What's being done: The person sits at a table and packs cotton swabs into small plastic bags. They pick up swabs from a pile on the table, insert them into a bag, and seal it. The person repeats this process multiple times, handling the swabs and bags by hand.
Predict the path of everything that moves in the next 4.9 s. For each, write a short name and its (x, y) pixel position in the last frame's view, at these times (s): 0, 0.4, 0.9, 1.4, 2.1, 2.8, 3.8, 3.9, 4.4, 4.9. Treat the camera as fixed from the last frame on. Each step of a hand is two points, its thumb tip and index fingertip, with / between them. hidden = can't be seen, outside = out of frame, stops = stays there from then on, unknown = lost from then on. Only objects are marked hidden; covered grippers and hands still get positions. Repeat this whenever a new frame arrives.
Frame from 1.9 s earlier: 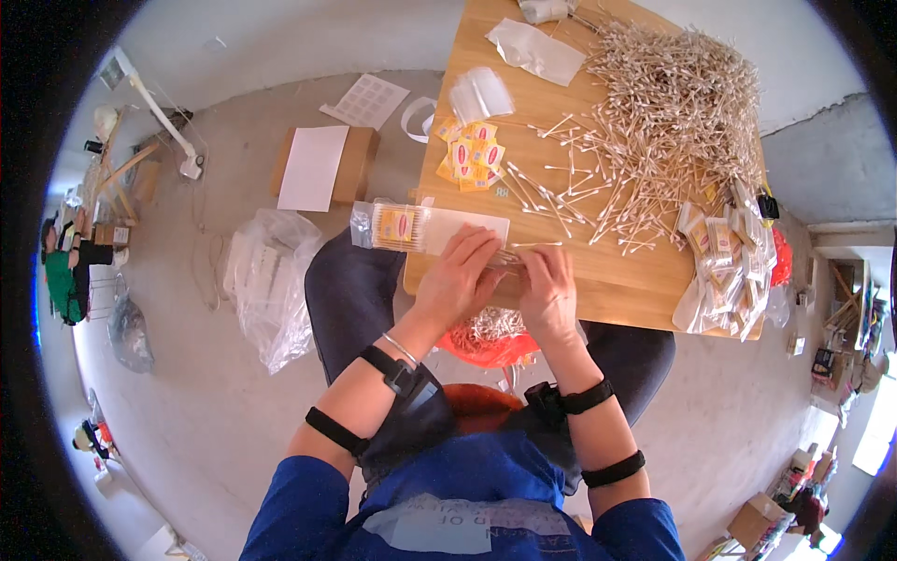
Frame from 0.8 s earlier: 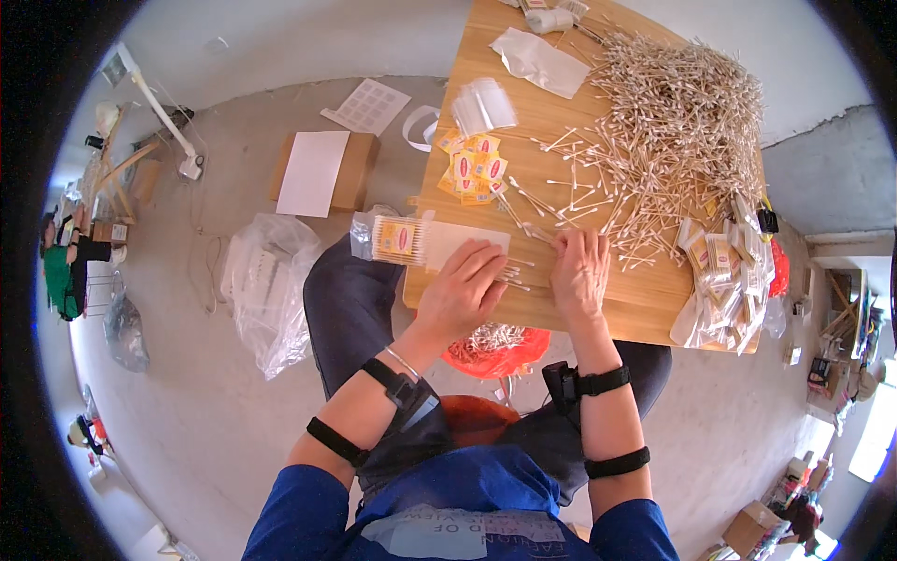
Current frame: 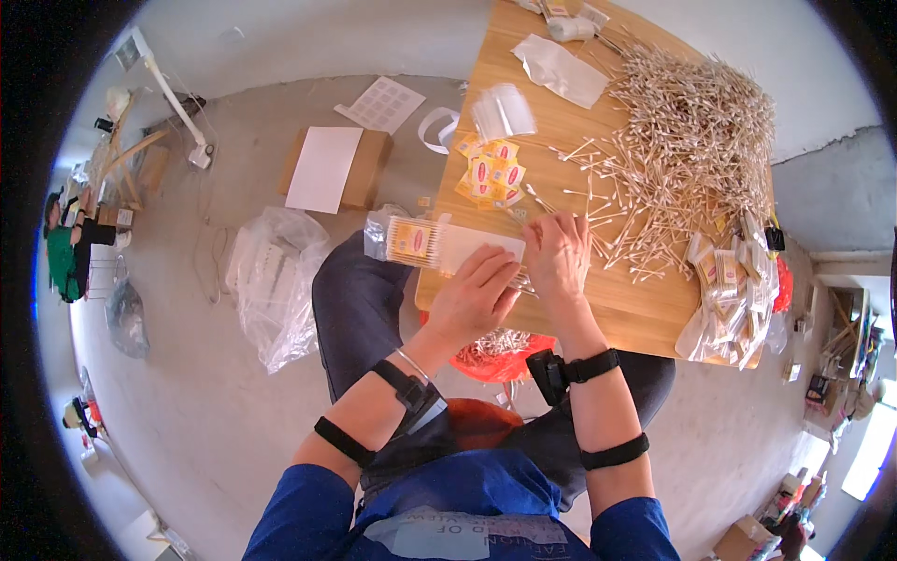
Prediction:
bunch of cotton swabs: (516, 279) (512, 272) (515, 276) (511, 273) (502, 266) (497, 284) (497, 284) (497, 284) (497, 284) (515, 273)
single cotton swab: hidden hidden hidden hidden hidden (583, 272) (577, 337) (575, 332) (530, 337) hidden
left hand: (511, 292)/(515, 264) (514, 290)/(502, 236) (513, 292)/(508, 249) (503, 280)/(485, 230) (493, 276)/(482, 226) (555, 317)/(554, 287) (567, 348)/(570, 327) (565, 346)/(569, 330) (535, 326)/(534, 326) (505, 296)/(506, 258)
right hand: (530, 231)/(536, 229) (540, 264)/(538, 256) (581, 269)/(580, 257) (540, 258)/(536, 251) (530, 262)/(530, 256) (580, 277)/(579, 272) (585, 333)/(601, 315) (571, 334)/(581, 326) (536, 344)/(533, 337) (547, 301)/(552, 295)

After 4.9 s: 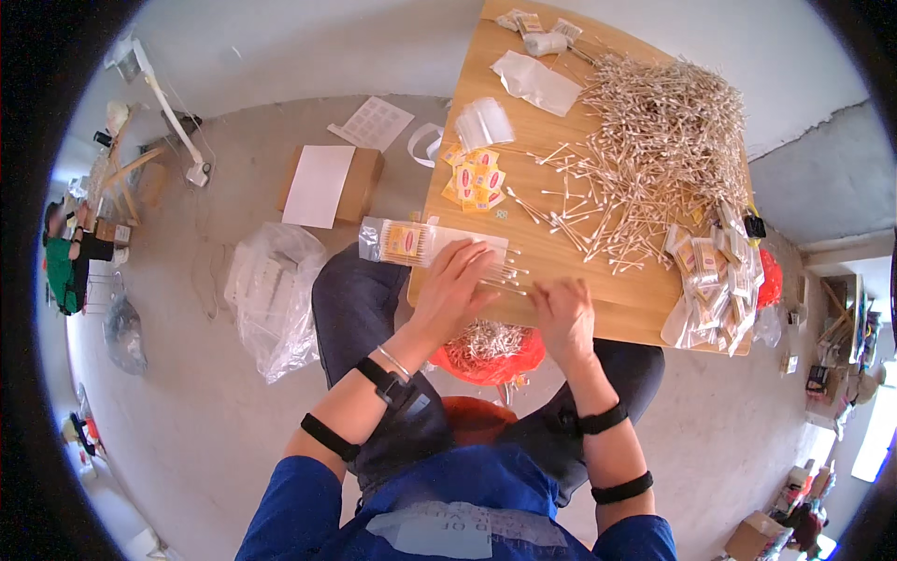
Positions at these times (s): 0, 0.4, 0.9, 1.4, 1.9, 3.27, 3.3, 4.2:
left hand: (492, 293)/(491, 256) (504, 294)/(500, 255) (504, 293)/(494, 246) (503, 290)/(493, 243) (497, 284)/(483, 234) (467, 254)/(465, 218) (467, 254)/(465, 218) (460, 250)/(471, 219)
right hand: (532, 296)/(536, 290) (531, 227)/(538, 226) (525, 264)/(527, 255) (547, 233)/(549, 225) (532, 254)/(530, 246) (511, 243)/(511, 236) (506, 247)/(504, 240) (500, 265)/(522, 225)

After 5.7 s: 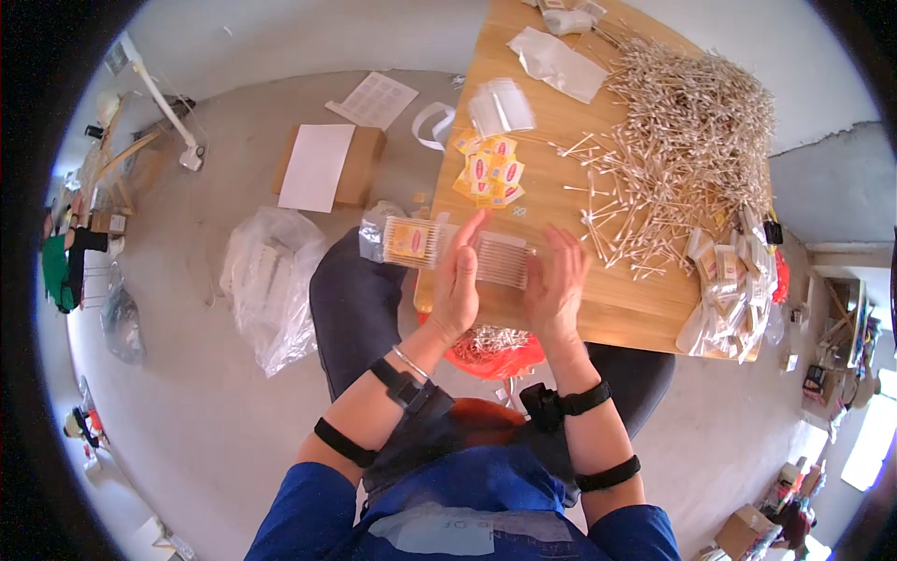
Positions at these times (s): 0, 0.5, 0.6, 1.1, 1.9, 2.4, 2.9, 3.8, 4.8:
left hand: (466, 248)/(481, 213) (467, 248)/(479, 215) (467, 249)/(477, 216) (459, 248)/(467, 208) (473, 250)/(481, 209) (474, 248)/(486, 211) (469, 240)/(490, 212) (507, 314)/(500, 274) (504, 303)/(498, 268)
right hand: (535, 256)/(545, 230) (599, 237)/(604, 232) (590, 237)/(596, 233) (545, 252)/(541, 229) (516, 258)/(517, 232) (528, 248)/(524, 220) (480, 305)/(521, 244) (496, 301)/(518, 238) (497, 294)/(518, 236)

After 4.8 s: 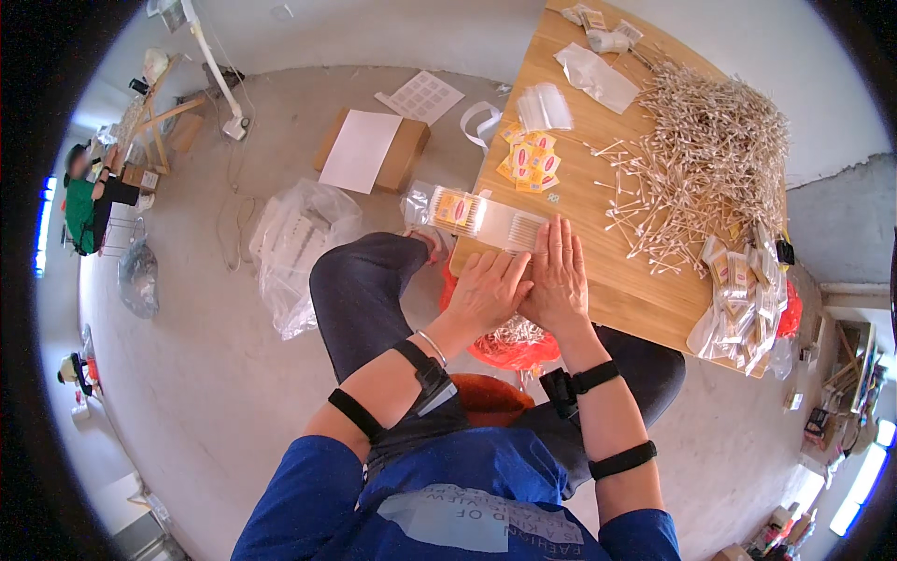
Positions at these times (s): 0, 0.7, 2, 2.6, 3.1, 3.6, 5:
left hand: (528, 282)/(527, 249) (525, 267)/(528, 236) (519, 255)/(528, 219) (525, 240)/(525, 206) (502, 220)/(513, 195) (503, 219)/(520, 198) (498, 217)/(509, 195)
right hand: (522, 277)/(548, 224) (521, 270)/(546, 224) (506, 281)/(542, 224) (500, 286)/(542, 230) (480, 284)/(537, 234) (494, 266)/(538, 229) (491, 269)/(528, 228)

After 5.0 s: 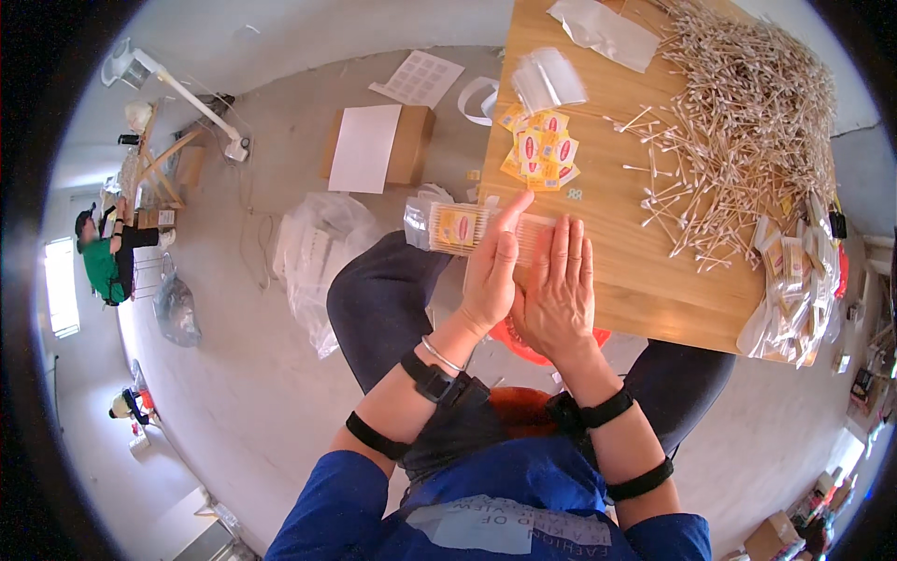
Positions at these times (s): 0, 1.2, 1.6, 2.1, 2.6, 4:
small clear plastic bag with yellow label: (451, 226) (462, 228) (465, 228) (470, 228) (472, 227) (464, 224)
bunch of cotton swabs: (533, 240) (506, 233) (503, 235) (481, 229) (472, 227) (464, 224)
left hand: (508, 235)/(522, 196) (435, 200)/(444, 175) (433, 204)/(455, 175) (447, 205)/(455, 182) (464, 209)/(469, 210) (480, 212)/(483, 211)
right hand: (513, 282)/(550, 229) (501, 249)/(544, 195) (515, 223)/(540, 181) (483, 223)/(503, 181) (485, 219)/(493, 180) (480, 214)/(483, 183)

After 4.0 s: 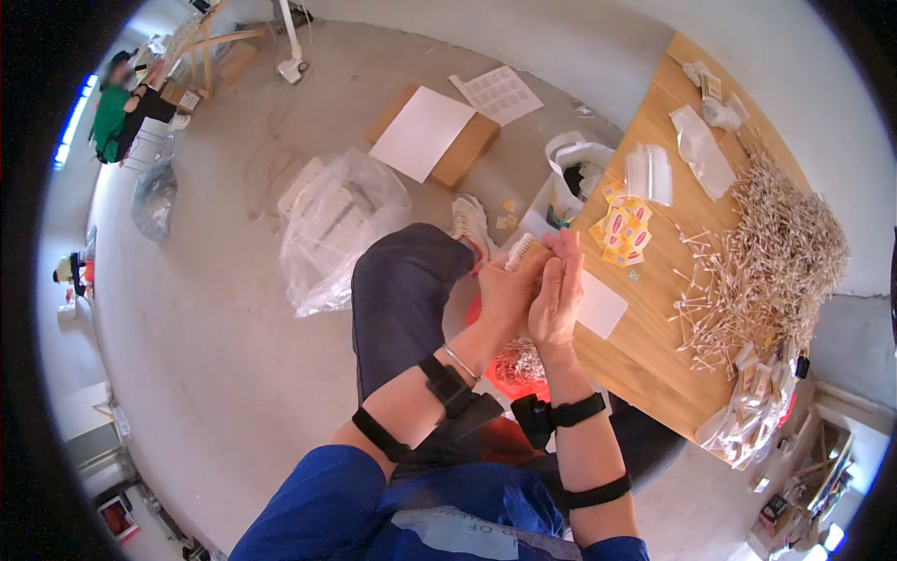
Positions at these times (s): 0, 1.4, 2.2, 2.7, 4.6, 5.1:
left hand: (547, 254)/(546, 253) (546, 254)/(543, 258) (533, 273)/(531, 268) (540, 241)/(531, 245) (533, 231)/(520, 236) (532, 229)/(520, 237)
right hand: (554, 258)/(562, 231) (551, 262)/(564, 231) (558, 260)/(568, 234) (553, 260)/(566, 233) (544, 263)/(580, 230) (539, 271)/(587, 249)

